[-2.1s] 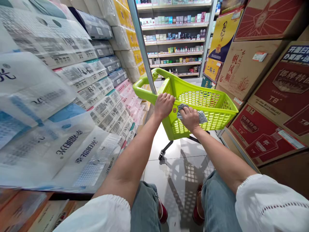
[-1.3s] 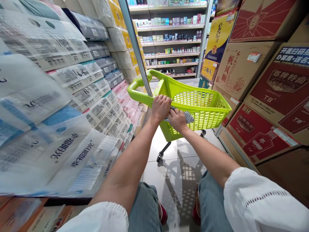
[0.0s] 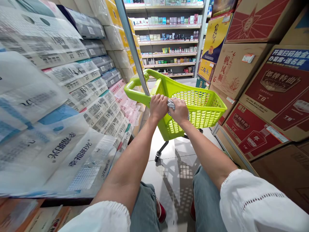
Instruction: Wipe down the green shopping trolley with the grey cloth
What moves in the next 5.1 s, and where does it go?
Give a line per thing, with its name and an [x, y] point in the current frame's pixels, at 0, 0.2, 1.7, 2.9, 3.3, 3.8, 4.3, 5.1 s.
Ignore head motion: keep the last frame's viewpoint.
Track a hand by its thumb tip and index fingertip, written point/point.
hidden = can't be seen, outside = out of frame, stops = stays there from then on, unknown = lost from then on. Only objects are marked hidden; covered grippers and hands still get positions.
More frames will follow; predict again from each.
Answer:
green shopping trolley: [180, 103] [178, 103] [172, 102] [171, 103] stops
grey striped cloth: [172, 104] [180, 107] [181, 110] [181, 119] [180, 121] [182, 117] [182, 122] [181, 115]
left hand: [169, 101]/[168, 104] [168, 101]/[167, 103] [168, 119]/[168, 120] [166, 120]/[166, 122] stops
right hand: [170, 106]/[170, 100] [176, 107]/[176, 102] [177, 112]/[178, 104] [172, 121]/[170, 120] [170, 125]/[168, 124] [171, 118]/[170, 117] [170, 129]/[167, 127] [170, 120]/[166, 117]

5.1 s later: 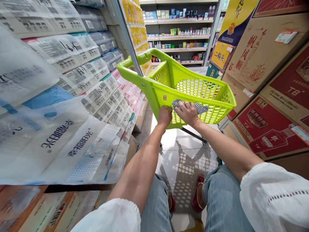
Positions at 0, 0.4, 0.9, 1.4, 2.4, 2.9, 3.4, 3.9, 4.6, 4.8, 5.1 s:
green shopping trolley: [179, 91] [178, 91] [178, 90] [177, 90] [179, 89] [179, 89] [178, 91] [177, 89] [174, 90] [172, 90] [167, 92]
grey striped cloth: [191, 106] [191, 118] [191, 113] [195, 104] [197, 112] [200, 100] [200, 120] [199, 111] [198, 106] [197, 107] [195, 108]
left hand: [172, 110]/[172, 113] [172, 110]/[172, 112] [171, 110]/[171, 112] [171, 109]/[171, 110] [182, 108]/[181, 108] [182, 107]/[181, 109] [182, 107]/[180, 110] [180, 108]/[180, 109] [177, 108]/[177, 110] [177, 108]/[176, 111] [174, 109]/[174, 112]
right hand: [178, 111]/[174, 107] [178, 122]/[175, 121] [178, 116]/[175, 114] [184, 107]/[181, 104] [187, 117]/[183, 114] [191, 104]/[188, 99] [188, 124]/[184, 123] [187, 113]/[184, 111] [188, 108]/[185, 105] [187, 111]/[183, 109] [184, 112]/[181, 110]

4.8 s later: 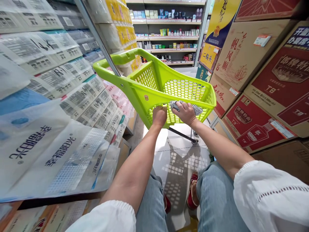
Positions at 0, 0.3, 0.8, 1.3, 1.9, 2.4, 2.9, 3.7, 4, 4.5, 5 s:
green shopping trolley: [161, 91] [156, 93] [151, 94] [151, 94] [154, 94] [154, 94] [152, 93] [148, 92] stops
grey striped cloth: [186, 107] [185, 109] [178, 113] [179, 106] [189, 109] [191, 110] [190, 118] [187, 117] [190, 107] [192, 104] [192, 117]
left hand: [167, 109]/[166, 111] [164, 110]/[164, 113] [160, 111]/[160, 113] [169, 115]/[168, 115] [175, 112]/[175, 113] [175, 110]/[174, 111] [173, 109]/[173, 110] [169, 108]/[168, 109] [168, 108]/[167, 107] [176, 110]/[177, 110] [176, 108]/[176, 110]
right hand: [176, 112]/[173, 109] [174, 113]/[171, 110] [169, 117]/[167, 115] [173, 113]/[171, 105] [180, 115]/[176, 112] [180, 114]/[178, 112] [179, 124]/[177, 124] [176, 122]/[174, 122] [180, 111]/[178, 109] [183, 109]/[180, 106] [181, 122]/[180, 123]

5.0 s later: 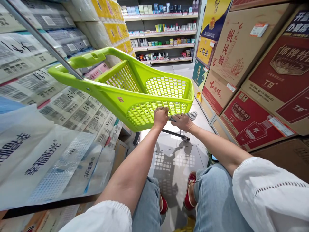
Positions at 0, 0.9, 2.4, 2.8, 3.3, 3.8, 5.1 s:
green shopping trolley: [135, 92] [135, 91] [131, 90] [131, 91] [133, 91] [134, 90] [141, 88]
grey striped cloth: [185, 117] [186, 116] [175, 97] [162, 97] [177, 98] [193, 99] [174, 104]
left hand: [168, 109]/[168, 111] [168, 109]/[168, 111] [153, 96]/[155, 100] [155, 98]/[156, 100] [164, 99]/[166, 99] [174, 98]/[173, 102] [168, 102]/[168, 107]
right hand: [174, 123]/[173, 123] [175, 122]/[173, 122] [170, 101]/[171, 94] [155, 100]/[157, 94] [173, 100]/[176, 95] [189, 100]/[190, 95] [172, 109]/[170, 103]

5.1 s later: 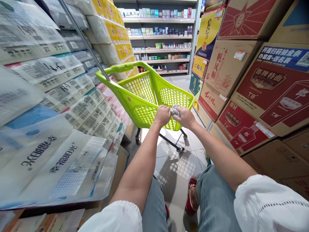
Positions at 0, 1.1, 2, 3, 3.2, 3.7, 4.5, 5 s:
grey striped cloth: [176, 111] [183, 114] [183, 127] [185, 121] [183, 125] [184, 107] [170, 116] [179, 112]
left hand: [171, 110]/[171, 114] [171, 110]/[171, 114] [173, 111]/[172, 114] [173, 111]/[172, 114] [173, 111]/[171, 114] [175, 110]/[174, 114] [165, 115]/[165, 119] [159, 117]/[159, 121]
right hand: [175, 115]/[173, 110] [181, 118]/[179, 113] [174, 129]/[172, 126] [175, 123]/[172, 122] [175, 130]/[172, 128] [183, 112]/[181, 105] [168, 118]/[167, 114] [177, 114]/[177, 109]

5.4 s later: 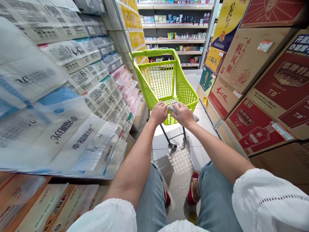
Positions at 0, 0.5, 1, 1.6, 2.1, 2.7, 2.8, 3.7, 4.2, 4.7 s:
green shopping trolley: [166, 88] [165, 87] [166, 86] [169, 86] [171, 86] [171, 85] [172, 85] [173, 84] [172, 85] [171, 86]
grey striped cloth: [176, 108] [174, 108] [184, 105] [175, 107] [178, 107] [179, 111] [179, 112] [183, 111] [181, 121] [184, 111]
left hand: [168, 108]/[168, 112] [169, 107]/[168, 112] [176, 108]/[174, 110] [165, 109]/[164, 112] [169, 107]/[169, 111] stops
right hand: [172, 111]/[172, 105] [171, 111]/[171, 105] [182, 106]/[182, 102] [171, 113]/[170, 106] [178, 112]/[177, 105] [173, 117]/[171, 112] [173, 117]/[170, 113] [172, 115]/[169, 114] [170, 125]/[168, 125] [173, 115]/[171, 113]

